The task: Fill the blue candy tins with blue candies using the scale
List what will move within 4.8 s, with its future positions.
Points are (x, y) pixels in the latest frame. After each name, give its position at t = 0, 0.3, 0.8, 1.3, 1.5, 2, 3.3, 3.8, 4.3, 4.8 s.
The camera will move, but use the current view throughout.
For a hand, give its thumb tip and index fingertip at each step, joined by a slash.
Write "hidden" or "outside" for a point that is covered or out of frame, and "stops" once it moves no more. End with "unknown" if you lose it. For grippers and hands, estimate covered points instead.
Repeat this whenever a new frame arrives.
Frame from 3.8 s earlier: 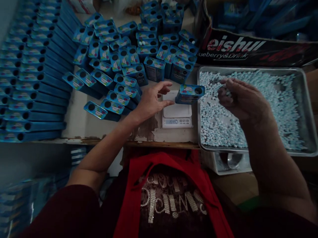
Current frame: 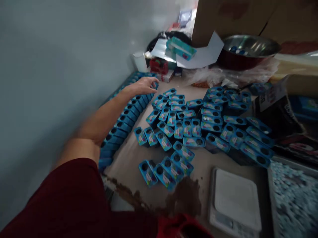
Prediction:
blue candy tin: (148, 173) (148, 173) (130, 183) (241, 198) (248, 203) (246, 203) (246, 203) (246, 203) (246, 203) (252, 205)
handful of blue candies: hidden hidden hidden hidden hidden outside (283, 216) (310, 222) outside outside
left hand: (156, 92)/(158, 83) (147, 131)/(142, 119) (148, 191)/(134, 162) (257, 222)/(253, 192) outside/(241, 175) (221, 207)/(216, 191) (214, 210)/(220, 202) (211, 207)/(217, 200) (256, 227)/(248, 204) outside/(262, 211)

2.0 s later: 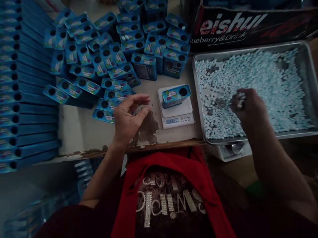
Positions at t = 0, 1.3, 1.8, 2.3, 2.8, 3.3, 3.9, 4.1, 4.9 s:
blue candy tin: (176, 96) (176, 96) (176, 96) (176, 96) (178, 95) (189, 92) (209, 94) (184, 93) (176, 86)
handful of blue candies: (240, 100) (192, 87) (198, 74) (220, 93) (235, 105) (246, 79) (267, 86) (247, 101) (215, 89)
left hand: (153, 106)/(148, 98) (159, 116)/(160, 108) (157, 116)/(158, 109) (166, 98)/(161, 88) (187, 109)/(184, 95) (188, 101)/(192, 85) (210, 102)/(211, 87) (193, 100)/(182, 87) (170, 86)/(171, 78)
right hand: (237, 89)/(231, 97) (191, 89)/(177, 89) (186, 77)/(178, 77) (205, 129)/(201, 117) (234, 101)/(232, 104) (271, 49)/(239, 72) (285, 56)/(256, 77) (248, 88)/(253, 91) (210, 75)/(212, 82)

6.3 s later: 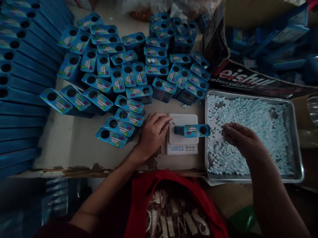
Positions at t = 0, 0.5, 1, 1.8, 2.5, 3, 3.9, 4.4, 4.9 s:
blue candy tin: (193, 131) (193, 131) (193, 131) (193, 131) (231, 139) (230, 139) (228, 140) (215, 133) (193, 128)
handful of blue candies: hidden hidden (225, 128) (248, 137) (270, 146) (267, 143) (263, 139) (257, 138) (243, 152)
left hand: (168, 123)/(173, 118) (166, 124)/(165, 125) (172, 138)/(173, 136) (188, 130)/(194, 114) (224, 142)/(234, 136) (225, 142)/(234, 136) (223, 144)/(234, 139) (214, 139)/(221, 129) (189, 136)/(188, 112)
right hand: (223, 126)/(223, 129) (220, 141)/(221, 137) (212, 131)/(210, 133) (235, 142)/(235, 138) (307, 129)/(272, 130) (306, 142)/(280, 129) (290, 130)/(266, 134) (274, 122)/(265, 134) (235, 135)/(239, 141)

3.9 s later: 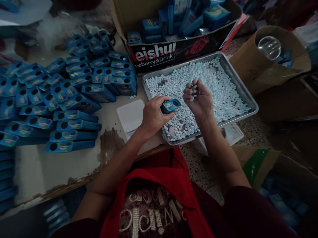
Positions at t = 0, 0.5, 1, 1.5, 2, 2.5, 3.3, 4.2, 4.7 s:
blue candy tin: (170, 106) (153, 105) (132, 109) (120, 115) (120, 115) (144, 106) (156, 101) (127, 111) (123, 111)
handful of blue candies: (193, 91) (195, 92) (184, 109) (171, 103) (153, 97) hidden hidden hidden hidden
left hand: (170, 111)/(172, 102) (157, 110)/(153, 99) (133, 117)/(120, 99) (100, 121)/(96, 111) (105, 122)/(98, 113) (142, 109)/(143, 101) (156, 105)/(166, 104) (131, 117)/(114, 100) (124, 117)/(105, 101)
right hand: (199, 72)/(194, 86) (195, 73)/(198, 86) (173, 99)/(178, 102) (167, 98)/(165, 98) (149, 93)/(140, 92) (160, 99)/(162, 98) (170, 96)/(167, 98) (166, 102)/(167, 98) (162, 91)/(166, 93)

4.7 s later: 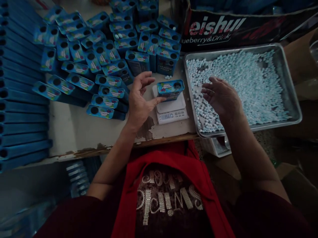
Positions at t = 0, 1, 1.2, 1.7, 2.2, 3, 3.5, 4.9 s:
blue candy tin: (169, 90) (200, 85) (200, 83) (170, 89) (169, 90) (169, 90) (169, 90) outside
left hand: (167, 96)/(151, 75) (198, 89)/(206, 89) (193, 86)/(193, 77) (173, 99)/(160, 79) (155, 108)/(139, 82) (156, 108)/(145, 88) (159, 104)/(150, 88) outside
right hand: (209, 77)/(210, 80) (210, 86)/(210, 84) (204, 90)/(207, 84) (188, 71)/(195, 80) (175, 83)/(185, 80) (173, 89)/(179, 83) (199, 73)/(207, 69) unknown

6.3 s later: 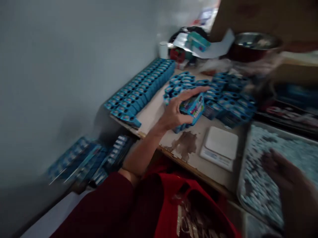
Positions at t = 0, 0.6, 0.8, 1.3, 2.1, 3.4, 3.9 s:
blue candy tin: (193, 107) (232, 138) (232, 137) (232, 137) (245, 143) (271, 157) (229, 140)
left hand: (187, 118)/(203, 92) (216, 137)/(228, 132) (215, 136)/(220, 135) (216, 128)/(216, 119) (239, 150)/(247, 138) (267, 164)/(269, 150) (228, 147)/(225, 128)
right hand: (266, 139)/(272, 148) (256, 161)/(260, 156) (249, 185)/(263, 165) (278, 160)/(281, 167) outside outside (251, 152)/(258, 153)

